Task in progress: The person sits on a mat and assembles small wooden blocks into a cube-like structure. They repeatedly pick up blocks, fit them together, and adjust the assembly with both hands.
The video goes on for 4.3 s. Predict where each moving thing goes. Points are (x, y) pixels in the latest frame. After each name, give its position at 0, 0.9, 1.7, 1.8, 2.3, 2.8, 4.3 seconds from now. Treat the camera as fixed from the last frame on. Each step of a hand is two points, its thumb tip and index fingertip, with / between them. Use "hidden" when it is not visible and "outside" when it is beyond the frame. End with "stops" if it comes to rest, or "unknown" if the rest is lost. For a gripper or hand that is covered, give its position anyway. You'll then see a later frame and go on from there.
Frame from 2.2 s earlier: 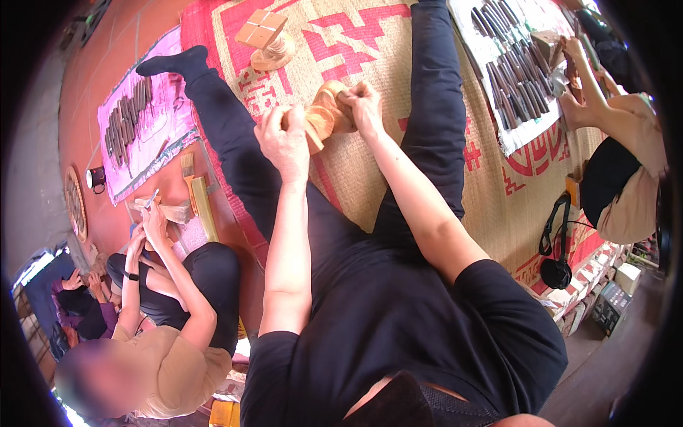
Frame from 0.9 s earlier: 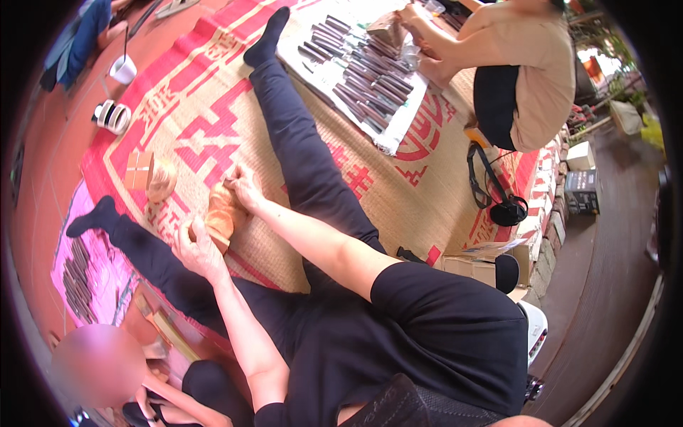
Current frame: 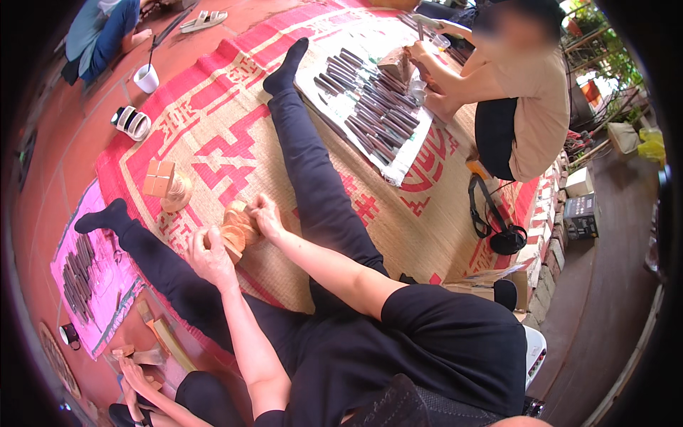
small dark sandpaper piece: (251, 208) (248, 215) (263, 205) (251, 215) (256, 221) (260, 212) (265, 213)
left hand: (213, 229)/(209, 233) (205, 233)/(204, 235) (206, 232)/(204, 236) (203, 233)/(202, 237) (204, 229)/(203, 234) (201, 229)/(199, 236) (192, 233)/(194, 238)
right hand: (247, 209)/(253, 209) (245, 216)/(251, 216) (255, 207)/(260, 207) (250, 214)/(256, 214) (254, 217)/(259, 216) (259, 209)/(265, 210) (262, 207)/(267, 208)

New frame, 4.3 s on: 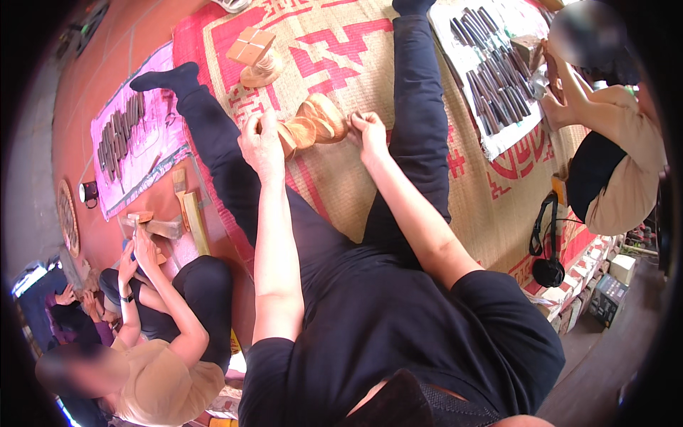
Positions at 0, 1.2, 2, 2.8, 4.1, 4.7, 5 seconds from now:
carved wooden figurine: (309, 125) (334, 129) (334, 128) (330, 127) (331, 127) (337, 125) (330, 125)
small dark sandpaper piece: (353, 122) (342, 103) (346, 109) (341, 107) (343, 110) (361, 97) (350, 111)
left hand: (270, 110)/(269, 117) (346, 140)/(337, 122) (360, 142)/(346, 150) (349, 141)/(340, 147) (355, 144)/(346, 151) (356, 145)/(347, 152) (343, 140)/(335, 148)
right hand: (352, 115)/(358, 118) (335, 101)/(342, 103) (338, 113)/(343, 110) (337, 107)/(345, 107) (344, 106)/(349, 107) (354, 93)/(359, 97) (347, 107)/(352, 109)

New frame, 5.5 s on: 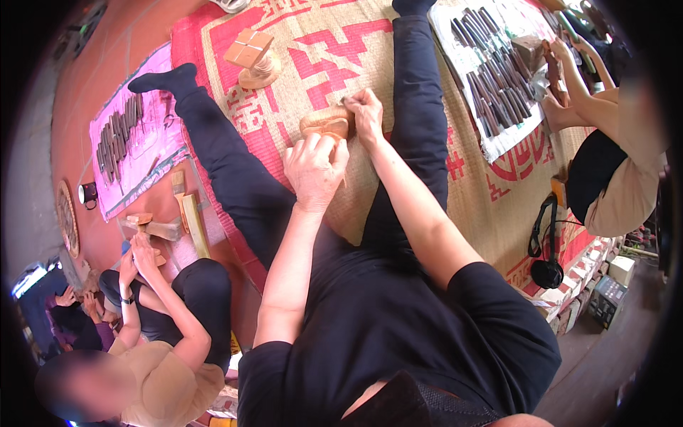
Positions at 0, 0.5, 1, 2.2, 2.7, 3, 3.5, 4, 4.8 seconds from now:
carved wooden figurine: (327, 127) (329, 129) (326, 128) (324, 126) (321, 130) (324, 123) (316, 131) (310, 131) (316, 130)
left hand: (339, 141)/(331, 149) (343, 144)/(334, 153) (336, 145)/(328, 153) (329, 138)/(321, 145) (326, 140)/(319, 147) (331, 135)/(325, 142) (341, 132)/(333, 137) (338, 131)/(332, 133) (346, 135)/(337, 139)
right hand: (344, 99)/(350, 102) (352, 100)/(357, 101) (351, 97)/(357, 101) (344, 94)/(347, 96) (345, 95)/(347, 97) (340, 97)/(345, 98) (347, 89)/(350, 90) (351, 86)/(357, 89) (348, 91)/(355, 95)

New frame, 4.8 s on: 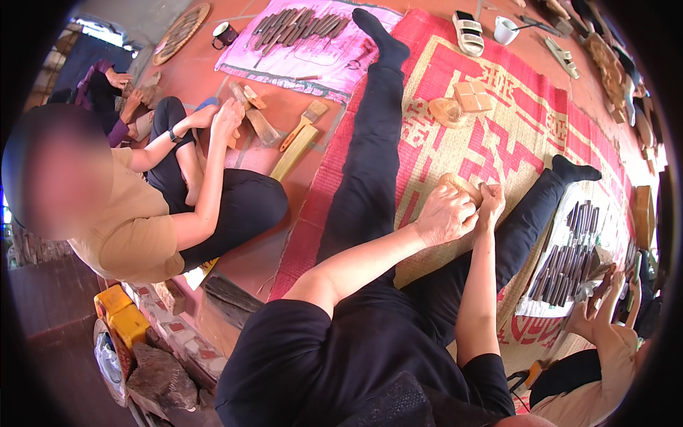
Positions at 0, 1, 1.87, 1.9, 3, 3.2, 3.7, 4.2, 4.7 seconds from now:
carved wooden figurine: (460, 192) (463, 194) (465, 196) (463, 196) (463, 196) (467, 203) stops
small dark sandpaper piece: (482, 188) (484, 197) (484, 200) (486, 200) (472, 202) (484, 197) (481, 194) (475, 195) (467, 193)
left hand: (474, 216)/(466, 212) (474, 221)/(466, 217) (474, 230)/(466, 226) (473, 228)/(465, 225) (471, 231)/(461, 228) (468, 238)/(460, 235) stops
right hand: (484, 184)/(485, 191) (484, 189)/(486, 194) (485, 194)/(486, 198) (487, 194)/(488, 199) (473, 195)/(475, 199) (481, 193)/(483, 197) (477, 190)/(478, 194) (474, 193)/(476, 196) (465, 189)/(468, 191)

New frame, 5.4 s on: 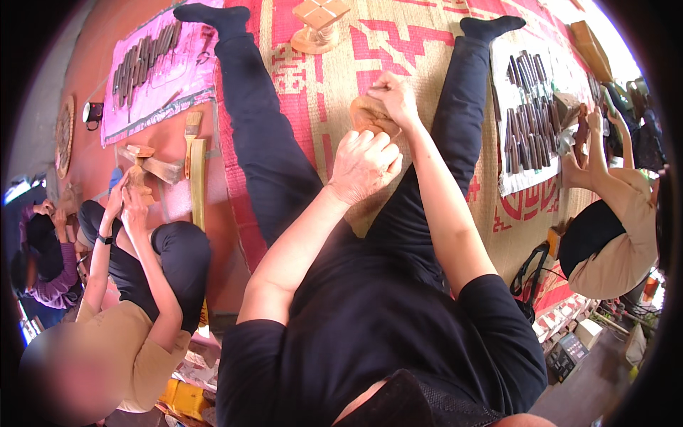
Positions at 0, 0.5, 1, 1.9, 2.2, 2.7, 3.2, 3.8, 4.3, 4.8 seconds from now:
carved wooden figurine: (371, 120) (364, 122) (364, 121) (369, 117) (366, 119) (367, 113) (363, 119) (346, 123) (346, 119) (343, 108)
small dark sandpaper piece: (376, 91) (364, 104) (358, 100) (371, 87) (365, 94) (376, 88) (400, 106) (394, 108) (390, 110) (388, 110)
left hand: (396, 155)/(387, 158) (396, 154)/(385, 158) (398, 152)/(389, 155) (398, 154)/(387, 158) (396, 154)/(385, 157) (400, 148)/(389, 151) (354, 118)/(345, 123) (301, 90)/(314, 111) (306, 89)/(310, 109) (299, 80)/(306, 91)
right hand: (367, 92)/(374, 93) (359, 99)/(367, 96) (355, 95)/(363, 92) (366, 88)/(374, 83) (361, 92)/(370, 89) (370, 89)/(379, 87) (398, 100)/(402, 103) (392, 103)/(392, 104) stops

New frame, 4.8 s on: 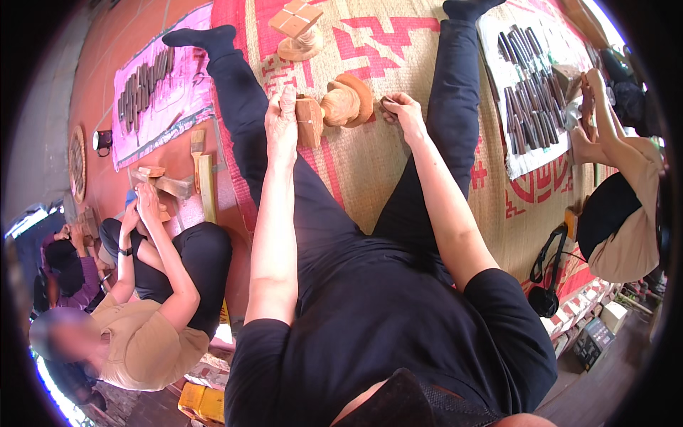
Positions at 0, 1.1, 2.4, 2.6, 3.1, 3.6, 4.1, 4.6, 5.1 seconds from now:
carved wooden figurine: (334, 108) (333, 94) (346, 111) (338, 113) (334, 109) (343, 113) (343, 114) (353, 115) (356, 112)
small dark sandpaper piece: (385, 105) (392, 102) (397, 111) (394, 107) (381, 104) (380, 89) (374, 88) (364, 94) (368, 90)
left hand: (287, 87)/(297, 96) (302, 67)/(298, 69) (329, 86)/(318, 91) (331, 90)/(317, 95) (310, 97)/(306, 103) (323, 107)/(317, 112) (329, 112)/(323, 114) (353, 119)/(343, 119) (365, 126)/(354, 126)
right hand: (384, 101)/(385, 100) (389, 95)/(389, 99) (393, 97)/(391, 93) (396, 98)/(395, 93) (379, 99)/(387, 102) (376, 83)/(382, 88) (366, 85)/(374, 89) (362, 91)/(370, 94) (364, 90)/(373, 91)

